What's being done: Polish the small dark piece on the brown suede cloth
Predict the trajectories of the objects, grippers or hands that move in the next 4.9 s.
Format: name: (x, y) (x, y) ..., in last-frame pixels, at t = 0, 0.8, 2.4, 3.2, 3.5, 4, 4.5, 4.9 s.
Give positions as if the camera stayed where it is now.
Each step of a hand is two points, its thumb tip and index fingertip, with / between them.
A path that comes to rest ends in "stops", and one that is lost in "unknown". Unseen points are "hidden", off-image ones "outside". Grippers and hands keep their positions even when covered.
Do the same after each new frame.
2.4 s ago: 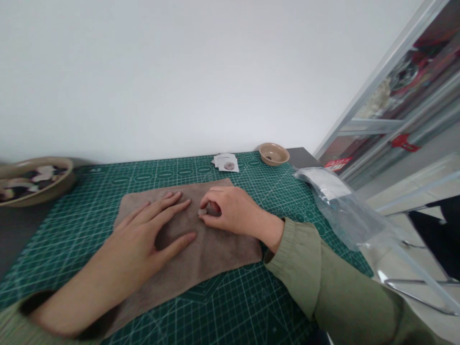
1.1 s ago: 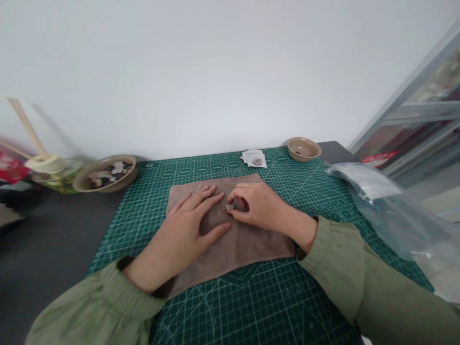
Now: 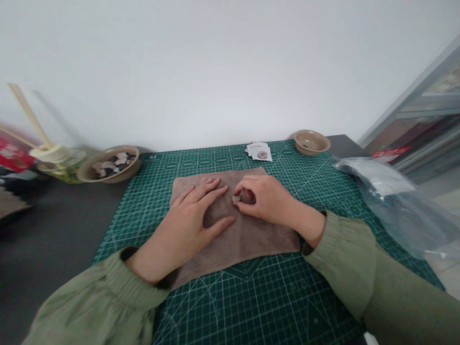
left hand: (231, 219)/(226, 190) (228, 220)/(222, 186) (235, 209)/(234, 203) unknown
right hand: (236, 203)/(235, 198) (236, 200)/(237, 197) (243, 181)/(236, 176) (239, 201)/(238, 193) (235, 207)/(237, 199) (236, 206)/(237, 201) (235, 198)/(235, 193) (236, 200)/(235, 192)

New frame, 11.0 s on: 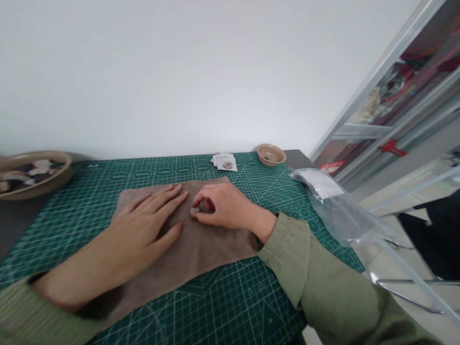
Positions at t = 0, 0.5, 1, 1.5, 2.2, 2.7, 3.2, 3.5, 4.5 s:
left hand: (181, 226)/(190, 192) (180, 225)/(192, 193) (188, 230)/(192, 195) (192, 242)/(187, 191) (195, 234)/(193, 196) (196, 239)/(191, 195) stops

